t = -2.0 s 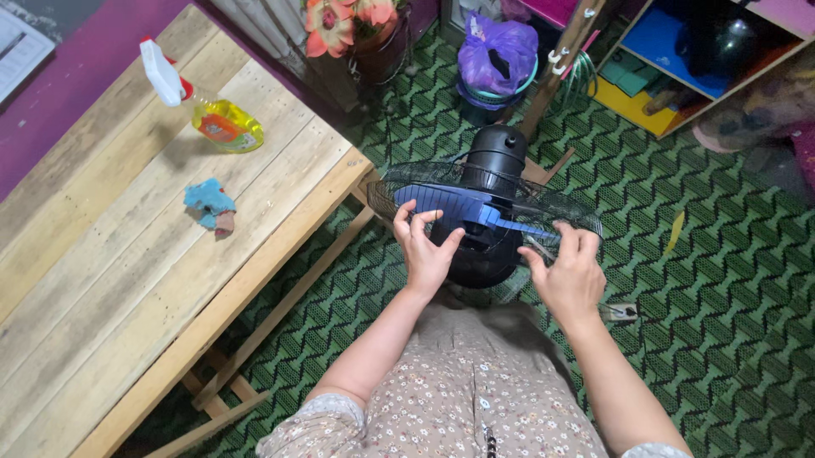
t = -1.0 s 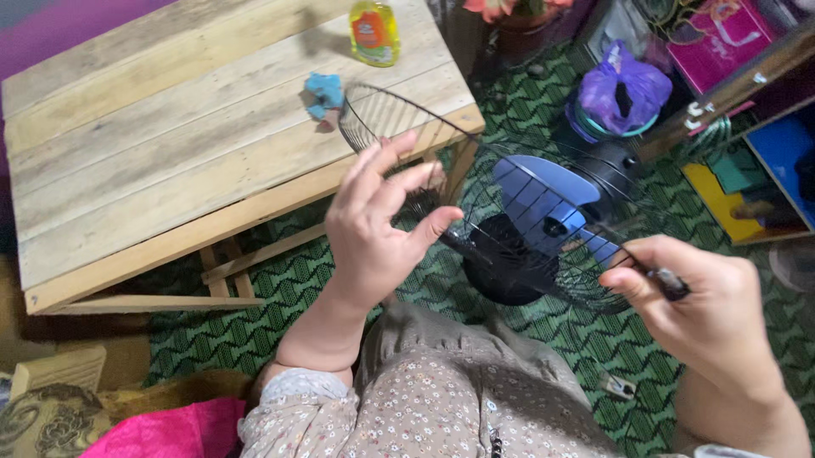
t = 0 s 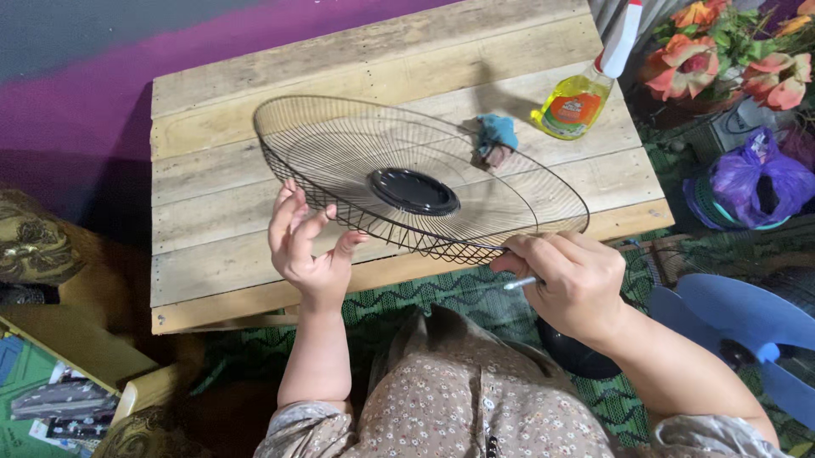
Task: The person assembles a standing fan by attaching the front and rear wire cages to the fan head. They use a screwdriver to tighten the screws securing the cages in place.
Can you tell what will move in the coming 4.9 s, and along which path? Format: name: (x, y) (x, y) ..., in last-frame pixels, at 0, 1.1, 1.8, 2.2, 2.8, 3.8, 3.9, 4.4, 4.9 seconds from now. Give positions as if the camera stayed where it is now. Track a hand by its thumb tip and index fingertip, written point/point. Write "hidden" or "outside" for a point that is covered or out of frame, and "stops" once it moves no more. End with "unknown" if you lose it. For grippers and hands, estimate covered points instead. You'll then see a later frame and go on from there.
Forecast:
black wire front fan cage: (414, 188) (427, 140) (432, 157) stops
black-handled screwdriver: (522, 282) (477, 238) (636, 364) (714, 450) outside (634, 353) (630, 345) (618, 343) (675, 355)
blue plastic fan rim ring: hidden hidden hidden hidden hidden (647, 312) (642, 307) (642, 306) (668, 314)
left hand: (366, 236)/(330, 215) (425, 229)/(426, 229) (652, 359)/(658, 348) (750, 456)/(755, 448) outside (650, 369)/(655, 354) (642, 363)/(648, 349) (644, 356)/(646, 340) (664, 371)/(673, 350)
right hand: (500, 259)/(515, 247) (483, 235)/(479, 220) (628, 356)/(636, 348) (708, 444)/(709, 442) outside (632, 355)/(634, 345) (628, 347)/(628, 340) (630, 341)/(633, 338) (672, 353)/(686, 340)

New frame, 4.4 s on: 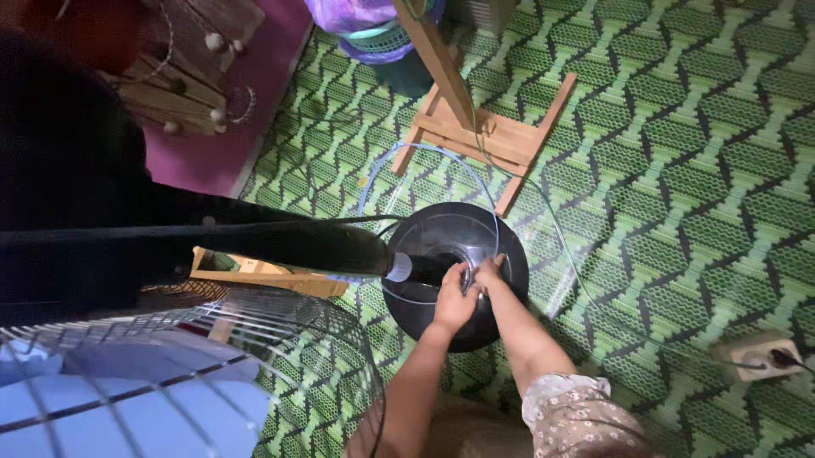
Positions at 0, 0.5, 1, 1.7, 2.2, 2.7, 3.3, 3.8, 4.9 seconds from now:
black-handled screwdriver: (467, 280) (480, 267) outside hidden hidden hidden hidden hidden hidden
blue plastic fan rim ring: (429, 223) (408, 240) (262, 375) hidden outside outside outside hidden outside
left hand: (480, 283)/(467, 259) (483, 311)/(461, 273) outside/(482, 447) unknown
right hand: (472, 266)/(478, 251) (474, 268)/(466, 237) outside/(388, 413) unknown

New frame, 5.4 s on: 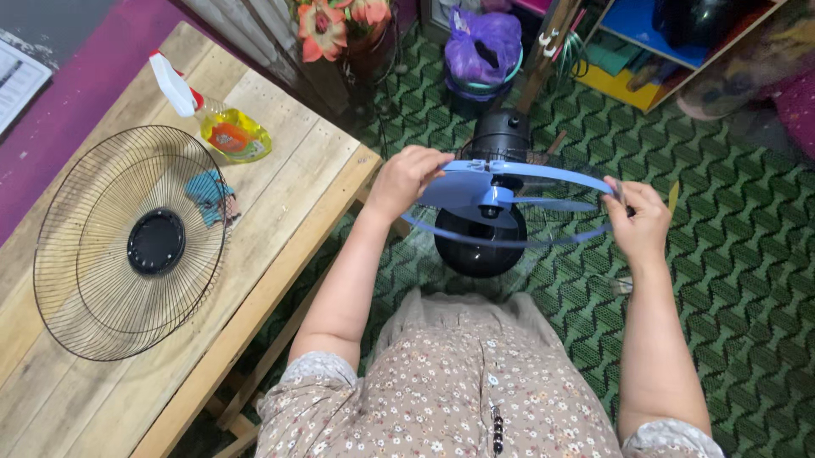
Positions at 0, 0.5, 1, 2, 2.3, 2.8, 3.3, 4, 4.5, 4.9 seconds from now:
black-handled screwdriver: (624, 200) (623, 206) (629, 204) (632, 203) (627, 204) (583, 190) (524, 171) (529, 173) (526, 175) (521, 176)
blue plastic fan rim ring: (509, 200) (513, 195) (513, 193) (511, 191) (506, 191) (508, 194) (490, 191) stops
left hand: (441, 173)/(449, 157) (427, 181)/(437, 162) (412, 180)/(417, 161) (404, 189)/(404, 158) (481, 184)/(482, 158) (495, 185)/(488, 155) (494, 181)/(486, 162) stops
right hand: (608, 197)/(610, 179) (614, 199)/(615, 184) (618, 199)/(621, 182) (622, 199)/(627, 181) (618, 198)/(622, 181) (654, 188)/(652, 168) (555, 187)/(536, 170) (537, 192)/(536, 169) (536, 197)/(532, 160) (532, 178)/(536, 169)

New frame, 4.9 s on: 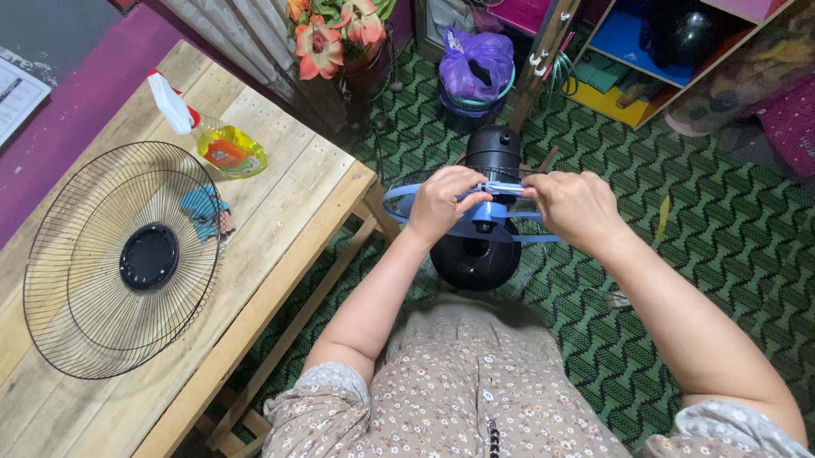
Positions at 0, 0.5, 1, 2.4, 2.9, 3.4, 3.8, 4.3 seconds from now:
black-handled screwdriver: (512, 190) (598, 202) (612, 217) (579, 230) (579, 236) (578, 238) (583, 242) (574, 243)
blue plastic fan rim ring: (484, 209) (499, 205) (496, 207) (502, 212) (498, 212) (503, 216) (504, 215) (492, 206)
left hand: (489, 196)/(481, 179) (454, 205)/(444, 166) (380, 204)/(383, 186) (423, 210)/(415, 204) (422, 207)/(416, 204) (419, 208)/(420, 208) (435, 203)/(429, 201) (447, 177)/(443, 175)
right hand: (522, 191)/(526, 183) (587, 207)/(600, 186) (608, 222)/(609, 208) (566, 215)/(566, 215) (565, 225)/(564, 226) (567, 224)/(564, 227) (571, 228)/(571, 233) (560, 234)/(558, 238)

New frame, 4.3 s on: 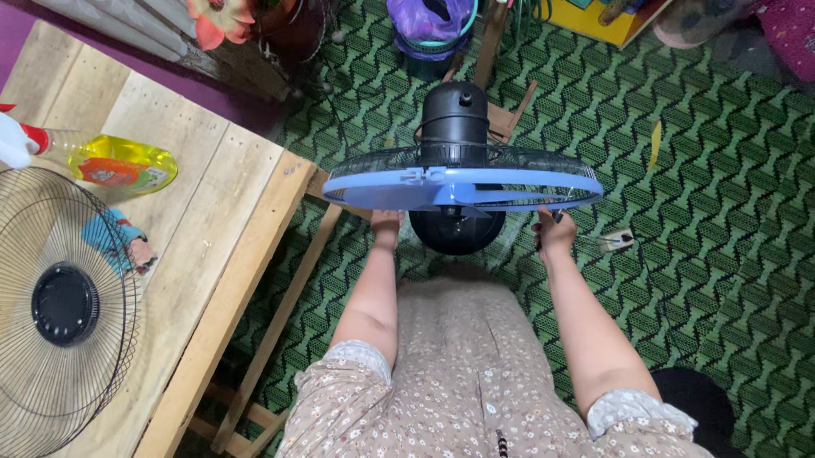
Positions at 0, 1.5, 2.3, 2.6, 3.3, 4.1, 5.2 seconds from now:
black-handled screwdriver: (556, 215) (461, 189) (460, 192) (459, 189) (496, 190) (589, 185) (595, 193)
blue plastic fan rim ring: (462, 187) (423, 211) (423, 214) (421, 212) (430, 213) (462, 194) (453, 191)
left hand: (401, 168)/(398, 165) (416, 197)/(406, 178) (417, 198)/(408, 181) (415, 198)/(408, 181) (417, 202)/(408, 175) (347, 187)/(348, 174) (329, 195)/(327, 182)
right hand: (541, 205)/(540, 209) (496, 198)/(479, 182) (468, 206)/(482, 185) (461, 203)/(483, 185) (494, 205)/(498, 164) (580, 186)/(587, 175) (576, 195)/(582, 175)

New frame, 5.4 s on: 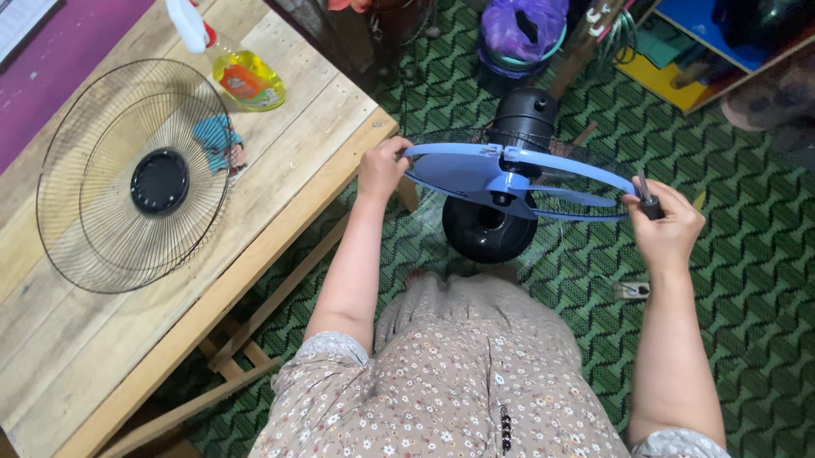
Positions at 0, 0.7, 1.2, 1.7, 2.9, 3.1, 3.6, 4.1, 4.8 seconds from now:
black-handled screwdriver: (647, 198) (577, 221) (447, 184) (439, 171) (648, 200) (651, 203) (631, 214) (634, 220) (638, 214)
blue plastic fan rim ring: (520, 179) (522, 177) (532, 183) (533, 178) (535, 172) (538, 173) (526, 176) (524, 180) (533, 186)
left hand: (406, 157)/(409, 145) (400, 162)/(401, 146) (402, 173)/(406, 162) (401, 174)/(403, 163) (467, 150)/(467, 128) (478, 152)/(478, 134) (487, 155)/(498, 138) (486, 155)/(493, 141) (461, 155)/(465, 143)
right hand: (631, 197)/(640, 183) (566, 200)/(566, 202) (430, 182)/(429, 175) (419, 164)/(428, 146) (638, 184)/(643, 164) (636, 188)/(641, 170) (621, 202)/(621, 181) stops

